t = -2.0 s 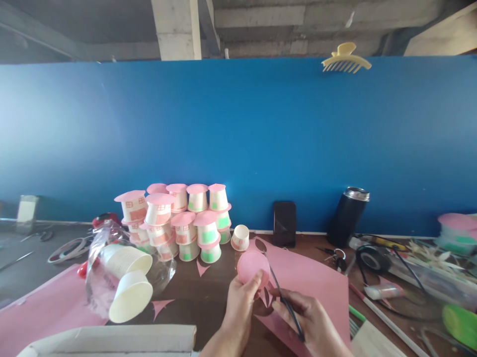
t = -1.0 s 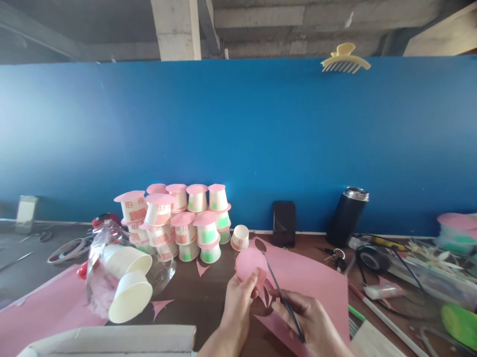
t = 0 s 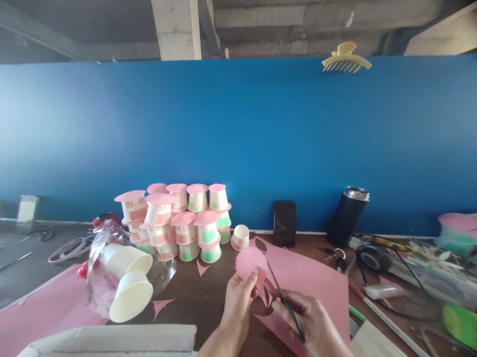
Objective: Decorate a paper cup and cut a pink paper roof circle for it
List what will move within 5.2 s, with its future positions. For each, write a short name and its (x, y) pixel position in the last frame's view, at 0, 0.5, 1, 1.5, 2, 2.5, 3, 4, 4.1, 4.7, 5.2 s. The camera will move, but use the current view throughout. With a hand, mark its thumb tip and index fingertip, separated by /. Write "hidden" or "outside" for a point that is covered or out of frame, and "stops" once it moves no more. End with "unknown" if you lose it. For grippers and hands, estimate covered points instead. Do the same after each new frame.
pink paper circle: (251, 266) (251, 266) (251, 265) (242, 258) (242, 258) (251, 261) (252, 260) (258, 259) stops
left hand: (258, 266)/(256, 276) (258, 266)/(255, 278) (256, 266)/(255, 277) (249, 263)/(251, 266) (248, 263)/(249, 266) (256, 267)/(257, 273) (256, 266)/(254, 275) stops
right hand: (271, 308)/(265, 298) (270, 309)/(266, 300) (273, 301)/(270, 293) (274, 299)/(271, 288) (273, 303)/(268, 288) (274, 299)/(268, 284) (271, 302)/(266, 287) (267, 308)/(260, 306) (266, 309)/(259, 303) (265, 312)/(259, 310) (265, 312)/(257, 304)

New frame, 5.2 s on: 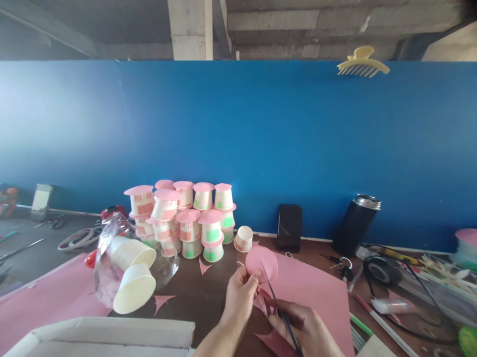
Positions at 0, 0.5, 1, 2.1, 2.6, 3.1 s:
left hand: (261, 268)/(257, 280) (261, 269)/(258, 280) (261, 268)/(257, 281) (261, 268)/(258, 280) (260, 266)/(258, 280) (260, 268)/(264, 272)
right hand: (268, 316)/(258, 308) (268, 318)/(259, 308) (267, 317)/(260, 313) (266, 316)/(269, 329) (266, 317)/(268, 324) (278, 320)/(293, 324)

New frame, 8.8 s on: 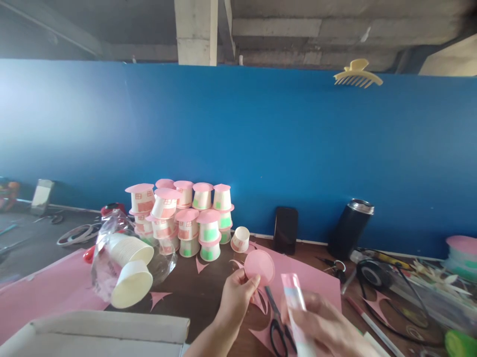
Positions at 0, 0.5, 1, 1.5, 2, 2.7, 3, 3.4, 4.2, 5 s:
pink paper circle: (259, 268) (265, 277) (255, 311) outside outside outside outside stops
pink and white glue stick: (297, 312) (291, 292) (283, 317) (278, 351) (275, 354) outside outside outside outside (274, 356)
left hand: (261, 274)/(256, 286) (269, 284)/(263, 291) (245, 323)/(238, 296) outside/(258, 356) (256, 356)/outside (250, 347)/outside (248, 346)/outside (243, 349)/outside (247, 348)/outside (244, 351)/outside
right hand: (292, 319)/(280, 320) (285, 283)/(283, 299) (273, 304)/(282, 337) (267, 351)/outside (269, 353)/outside outside outside outside outside outside

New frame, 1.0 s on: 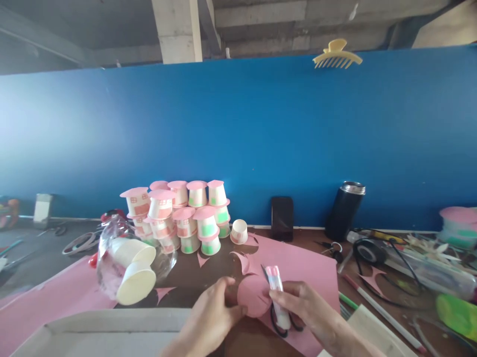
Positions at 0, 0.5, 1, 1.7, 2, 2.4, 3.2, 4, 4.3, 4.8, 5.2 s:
pink paper circle: (254, 296) (259, 354) (259, 356) (252, 354) (249, 355) outside outside outside outside (250, 352) (252, 356)
pink and white glue stick: (279, 297) (272, 326) (269, 329) (266, 332) (262, 336) (263, 335) (265, 342) (271, 332) (268, 347) (273, 334) (280, 338)
left hand: (244, 306)/(238, 283) (250, 349)/(259, 335) (256, 335)/(263, 338) (250, 328)/(256, 339) (248, 326)/(255, 344) (244, 329)/(251, 346) (248, 329)/(249, 347) (245, 331)/(252, 344) (245, 331)/(251, 347) (244, 331)/(251, 345) (244, 332)/(248, 350)
right hand: (269, 287)/(279, 315) (260, 326)/(266, 349) (263, 328)/(261, 350) (263, 349)/outside (255, 356)/outside outside/(250, 349) outside (265, 353)/(262, 339) outside (263, 351)/(257, 342) outside/(261, 341)

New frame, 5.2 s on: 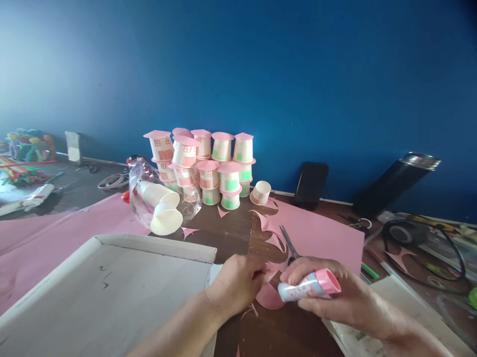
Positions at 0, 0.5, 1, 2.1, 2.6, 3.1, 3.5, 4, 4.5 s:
pink and white glue stick: (309, 287) (301, 302) (308, 290) (297, 272) (281, 278) (284, 281) (290, 276) (282, 281) (291, 273)
left hand: (264, 274)/(266, 287) (265, 273)/(273, 283) (269, 273)/(271, 285) (268, 273)/(272, 282) (263, 276)/(271, 283) (262, 275)/(272, 282) (265, 276)/(273, 280) (261, 276)/(270, 286) (263, 275)/(274, 280)
right hand: (299, 301)/(289, 285) (289, 304)/(277, 304) (303, 313)/(290, 296) (286, 282)/(279, 274) (279, 289)/(277, 287) (281, 289)/(279, 290) (284, 285)/(278, 280) (277, 290)/(275, 288) (282, 279)/(280, 277)

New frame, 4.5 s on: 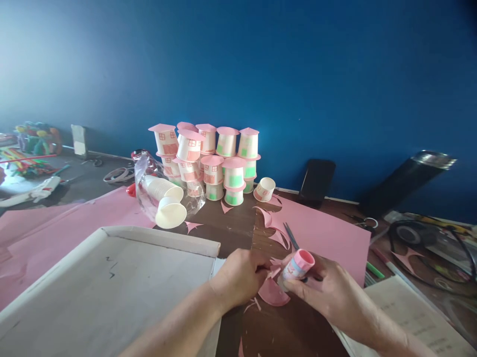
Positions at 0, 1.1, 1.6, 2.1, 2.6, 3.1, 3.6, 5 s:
pink and white glue stick: (296, 270) (295, 283) (294, 282) (296, 277) (298, 276) (306, 286) (308, 292) (311, 298)
left hand: (267, 271)/(277, 276) (266, 272)/(269, 282) (267, 271)/(269, 281) (268, 271)/(272, 280) stops
right hand: (287, 275)/(284, 273) (292, 286)/(290, 291) (290, 287)/(284, 284) (288, 273)/(289, 282) (288, 283)/(282, 268) (296, 301)/(290, 294) (301, 304)/(292, 304) (306, 306)/(292, 309)

